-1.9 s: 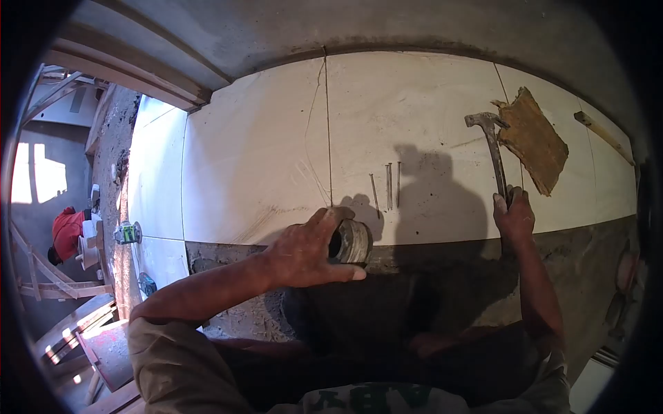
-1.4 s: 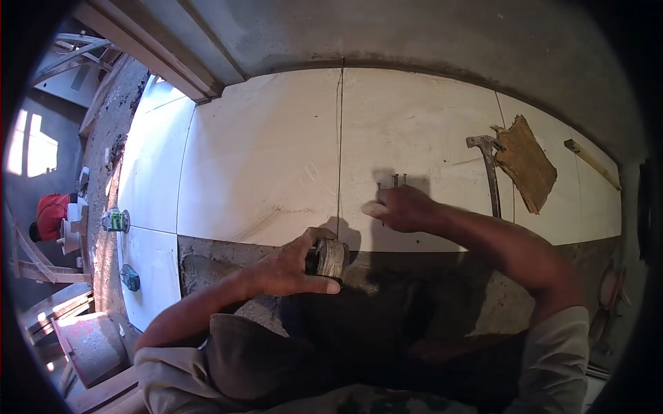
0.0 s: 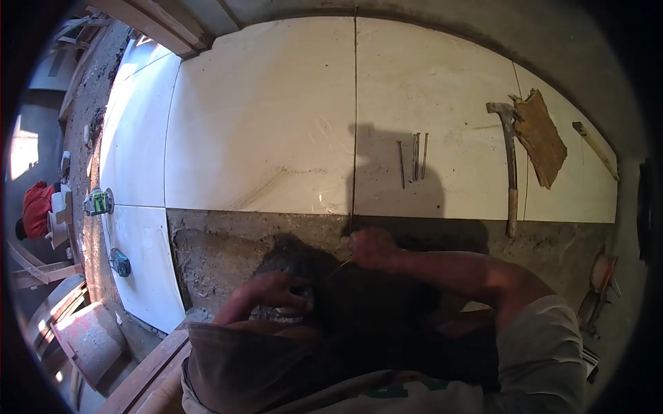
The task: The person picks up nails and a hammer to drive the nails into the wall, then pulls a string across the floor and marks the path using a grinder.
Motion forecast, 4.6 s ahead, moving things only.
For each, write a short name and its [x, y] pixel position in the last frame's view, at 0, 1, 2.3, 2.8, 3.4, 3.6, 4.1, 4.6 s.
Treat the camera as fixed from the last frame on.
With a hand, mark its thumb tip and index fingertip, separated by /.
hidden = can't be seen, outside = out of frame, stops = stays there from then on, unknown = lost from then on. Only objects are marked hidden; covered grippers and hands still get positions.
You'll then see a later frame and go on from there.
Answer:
spool of string: [298, 297] [294, 295] [266, 293] [233, 373] outside outside outside outside
long steel nail: [401, 165] [401, 165] [401, 165] [401, 165] [401, 165] [401, 165] [394, 198] [338, 409]
left hand: [308, 309]/[308, 288] [290, 301]/[301, 285] [254, 284]/[259, 277] [238, 374]/[234, 353] outside outside outside outside
right hand: [343, 243]/[356, 250] [342, 247]/[355, 256] [339, 307]/[355, 319] [329, 332]/[346, 342] [340, 325]/[353, 335] [380, 210]/[399, 208] [392, 215]/[402, 203] [338, 408]/[333, 406]

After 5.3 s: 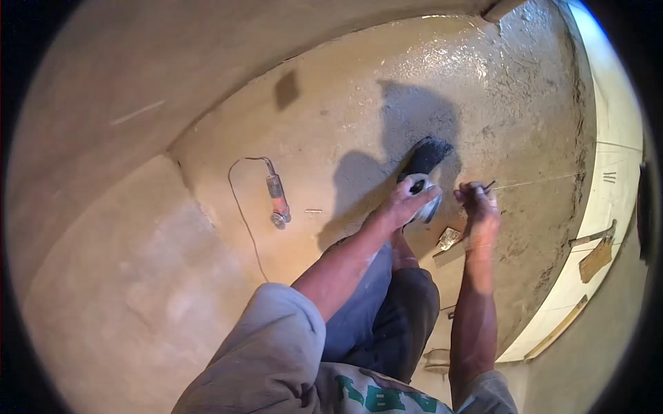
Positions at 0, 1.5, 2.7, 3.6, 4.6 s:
spool of string: [423, 197] [272, 250] [246, 254] [194, 230] [195, 184]
long steel nail: [486, 188] [319, 236] [259, 250] [207, 245] [208, 183]
left hand: [433, 190]/[424, 182] [271, 252]/[275, 234] [242, 260]/[249, 246] [191, 234]/[198, 230] [197, 193]/[193, 180]
right hand: [479, 191]/[472, 186] [309, 237]/[313, 235] [248, 256]/[252, 247] [199, 255]/[203, 249] [208, 190]/[206, 185]

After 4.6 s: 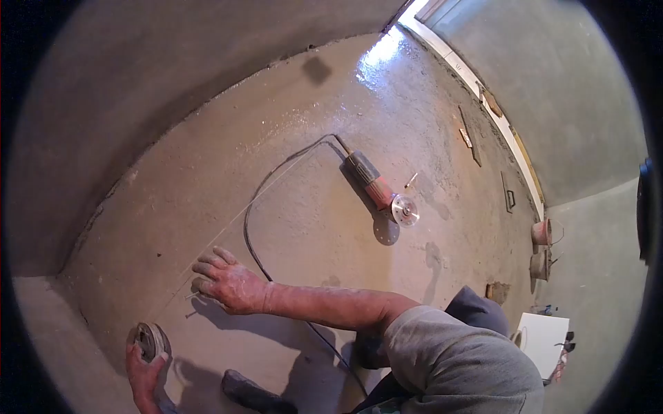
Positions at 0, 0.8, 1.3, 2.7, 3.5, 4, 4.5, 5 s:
spool of string: [149, 342] [172, 368] [156, 373] [140, 369] [142, 371] [143, 373] [146, 378] [148, 377]
long steel nail: [195, 296] [188, 309] [189, 316] [317, 273] [326, 284] [326, 284] hidden hidden
red corded angle grinder: [377, 187] [377, 187] [377, 187] [377, 187] [376, 180] [419, 226] [444, 280] [444, 285]
left hand: [164, 362]/[138, 334] [187, 390]/[171, 360] [168, 385]/[150, 378] [151, 369]/[139, 373] [148, 371]/[137, 372] [160, 374]/[146, 374] [175, 375]/[154, 378] [164, 374]/[144, 379]
right hand: [210, 300]/[198, 285] [208, 315]/[201, 309] [207, 317]/[203, 312] [332, 281]/[325, 275] [364, 192]/[376, 168] [408, 236]/[418, 219] [436, 284]/[450, 278] [441, 238]/[448, 223]

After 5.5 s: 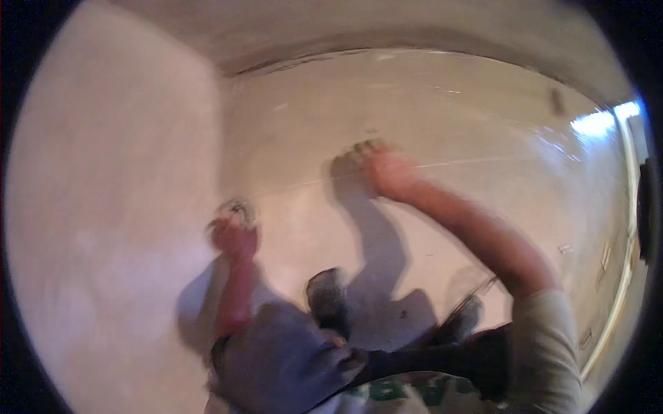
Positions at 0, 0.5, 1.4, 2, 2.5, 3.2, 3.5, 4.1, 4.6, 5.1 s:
spool of string: [236, 214] [235, 219] [240, 220] [247, 248] [249, 243] [251, 250] [246, 244] stops
left hand: [253, 228]/[227, 216] [238, 215]/[219, 205] [251, 219]/[244, 213] [265, 261]/[248, 244] [273, 253]/[253, 238] [262, 253]/[253, 238] [262, 245]/[243, 222] [243, 229]/[232, 221] [239, 222]/[233, 218] [236, 223]/[223, 220]
right hand: [369, 178]/[360, 162] [305, 201]/[308, 197] [291, 240]/[289, 222] [280, 262]/[277, 254] [266, 266]/[265, 260] [264, 256]/[265, 251] [262, 242]/[265, 237] [261, 229]/[263, 222] [259, 222]/[262, 219] [315, 192]/[310, 184]

